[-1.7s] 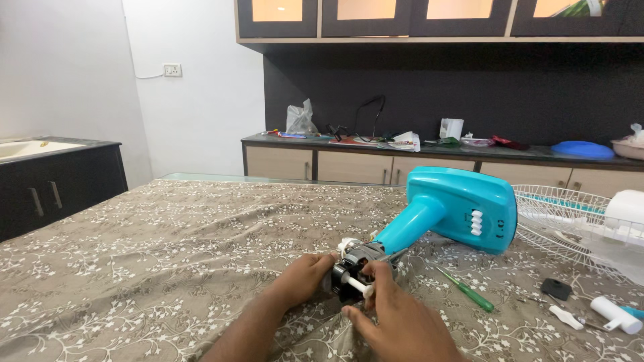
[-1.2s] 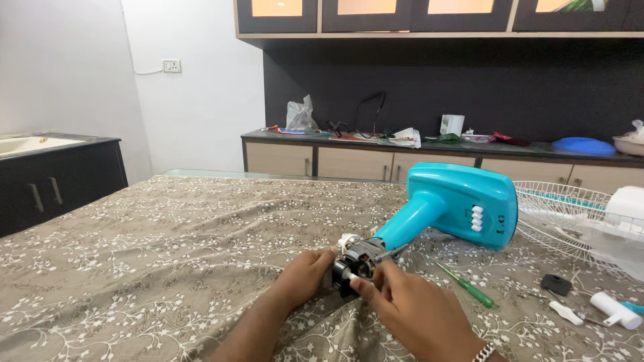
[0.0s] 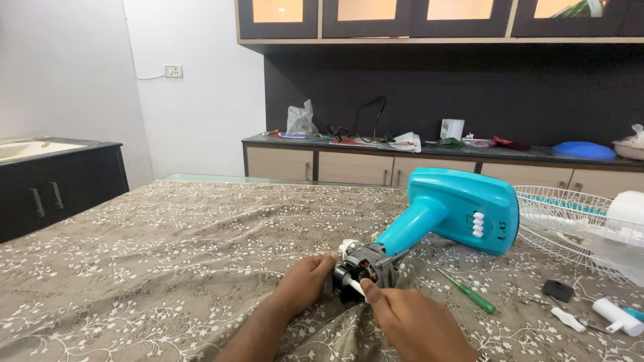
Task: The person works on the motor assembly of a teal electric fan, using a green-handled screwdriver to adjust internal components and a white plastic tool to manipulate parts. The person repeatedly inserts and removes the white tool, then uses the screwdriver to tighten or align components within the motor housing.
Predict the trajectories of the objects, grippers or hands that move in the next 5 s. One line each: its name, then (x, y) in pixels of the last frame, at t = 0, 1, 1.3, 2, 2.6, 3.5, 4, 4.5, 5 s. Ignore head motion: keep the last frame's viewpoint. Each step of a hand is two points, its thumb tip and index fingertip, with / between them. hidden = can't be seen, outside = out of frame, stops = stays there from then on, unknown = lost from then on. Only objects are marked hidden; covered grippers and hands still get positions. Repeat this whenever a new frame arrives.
white plastic knob pin: (357, 287) (362, 291) (361, 289) (353, 284) (362, 292) (473, 268) (480, 286) stops
black plastic gearbox cover: (557, 291) (557, 291) (557, 291) (557, 291) (557, 291) (557, 295) (556, 296) (554, 290) (483, 224)
left hand: (334, 255)/(333, 281) (333, 255)/(332, 283) (334, 256)/(330, 287) (335, 255)/(332, 285) (334, 255)/(333, 284) (335, 254)/(327, 286) (333, 255)/(326, 272) (332, 257)/(327, 269) (350, 298)/(330, 265)
right hand: (368, 287)/(392, 328) (351, 299)/(372, 291) (362, 289)/(380, 292) (361, 293)/(362, 294) (367, 310)/(377, 294) (474, 272)/(495, 282) (540, 283)/(558, 279) (542, 282)/(556, 282) (479, 227)/(485, 226)

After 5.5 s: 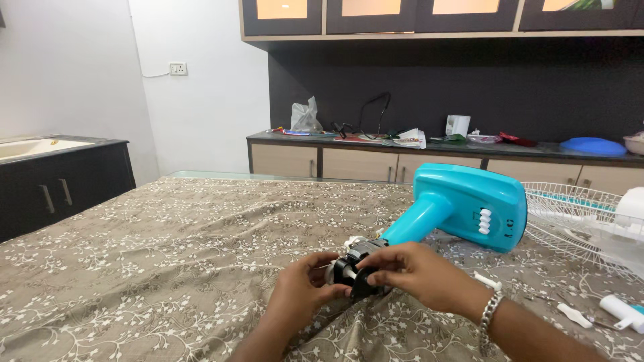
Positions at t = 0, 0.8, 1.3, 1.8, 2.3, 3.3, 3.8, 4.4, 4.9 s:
white plastic knob pin: (487, 281) (487, 281) (487, 281) (487, 281) (487, 281) (477, 279) (483, 275) (366, 269) (364, 275)
black plastic gearbox cover: (364, 281) (349, 276) (345, 269) stops
left hand: (348, 292)/(338, 258) (351, 294)/(348, 262) (351, 284)/(343, 256) (349, 273)/(344, 253) (351, 275)/(342, 254) stops
right hand: (370, 281)/(357, 268) (369, 275)/(359, 265) (360, 268)/(371, 266) (395, 255)/(407, 263) (494, 268)/(503, 274) (485, 283)/(490, 284) (488, 279)/(495, 284) (369, 282)/(365, 265) (365, 287)/(366, 272)

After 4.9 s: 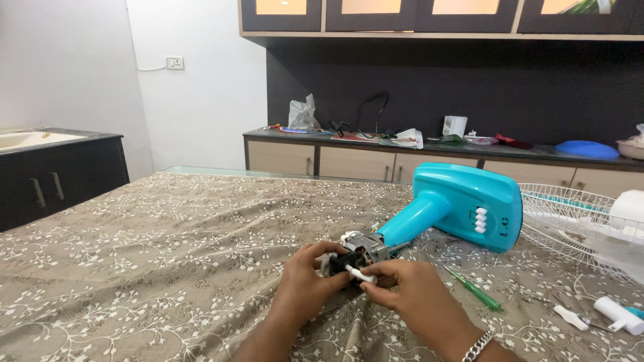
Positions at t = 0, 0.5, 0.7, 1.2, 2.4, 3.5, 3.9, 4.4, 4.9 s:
white plastic knob pin: (360, 275) (355, 272) (357, 274) (356, 274) (357, 291) (356, 273) stops
left hand: (347, 278)/(343, 253) (348, 277)/(342, 253) (346, 279)/(342, 253) (348, 278)/(343, 252) (346, 278)/(342, 254) (348, 277)/(343, 252) (349, 278)/(343, 253) (349, 277)/(352, 264) (347, 279)/(352, 262)
right hand: (361, 286)/(362, 271) (358, 276)/(364, 278) (353, 286)/(365, 271) (357, 287)/(383, 296) (352, 286)/(368, 292) (364, 281)/(365, 279) (357, 280)/(362, 265) (355, 286)/(371, 268) (365, 290)/(362, 265)

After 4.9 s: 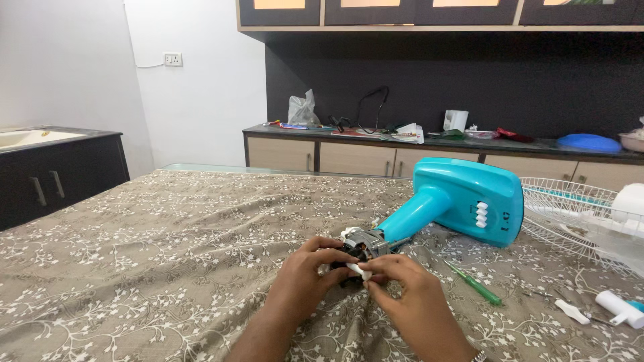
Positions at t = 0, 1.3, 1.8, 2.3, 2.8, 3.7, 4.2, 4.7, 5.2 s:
left hand: (347, 274)/(352, 258) (349, 277)/(352, 251) (346, 278)/(342, 239) (347, 278)/(337, 247) stops
right hand: (365, 285)/(362, 260) (350, 283)/(363, 261) (357, 282)/(360, 272) (359, 284)/(361, 271) (355, 286)/(358, 259) (358, 285)/(362, 273) (358, 280)/(356, 269) (356, 285)/(356, 261) (352, 284)/(358, 263)

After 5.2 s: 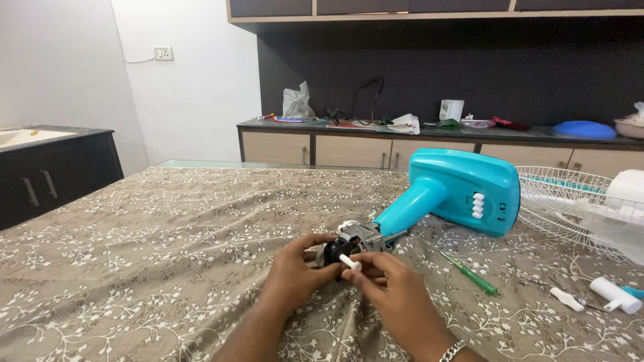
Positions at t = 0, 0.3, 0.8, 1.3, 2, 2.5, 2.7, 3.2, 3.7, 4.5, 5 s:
green-handled screwdriver: (471, 275) (471, 275) (471, 275) (471, 275) (471, 275) (471, 275) (471, 275) hidden hidden (475, 277) (428, 233)
small metal screw: hidden hidden hidden (533, 282) (530, 281) (466, 223) (392, 234) (348, 242) (347, 243) hidden hidden
left hand: (341, 269)/(334, 238) (339, 267)/(334, 238) (340, 266)/(334, 239) (344, 268)/(335, 240) (343, 268)/(337, 240) (344, 264)/(339, 235) (342, 266)/(337, 236) (340, 265)/(336, 237) (341, 264)/(337, 238) (336, 246)/(340, 236) (342, 247)/(343, 238)
right hand: (347, 276)/(353, 255) (351, 276)/(348, 258) (401, 242)/(394, 230) (539, 277)/(557, 280) (541, 279)/(549, 285) (468, 227)/(475, 229) (395, 237)/(397, 236) (359, 244)/(355, 241) (355, 247)/(354, 244) (451, 260)/(468, 256) (422, 235)/(419, 237)

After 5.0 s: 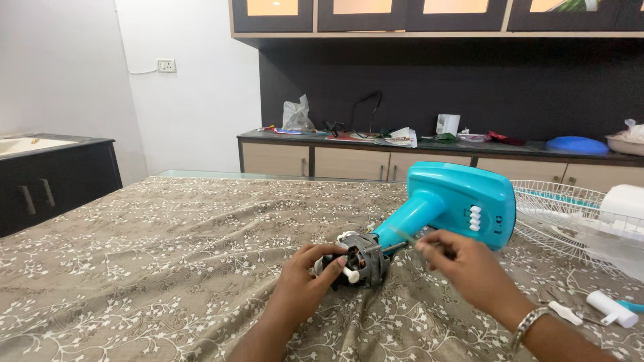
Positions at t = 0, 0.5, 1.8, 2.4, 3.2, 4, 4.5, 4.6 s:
green-handled screwdriver: (428, 247) (389, 273) (384, 273) (379, 271) (368, 271) (368, 268) stops
left hand: (342, 260)/(343, 251) (341, 260)/(343, 250) (337, 267)/(338, 252) (335, 281)/(342, 254) (340, 280)/(341, 250) stops
right hand: (421, 249)/(418, 251) (376, 280)/(381, 261) (379, 276)/(396, 279) (370, 272)/(388, 271) (371, 275)/(377, 290) (369, 268)/(370, 286) (366, 262)/(365, 279) (368, 261)/(364, 276)

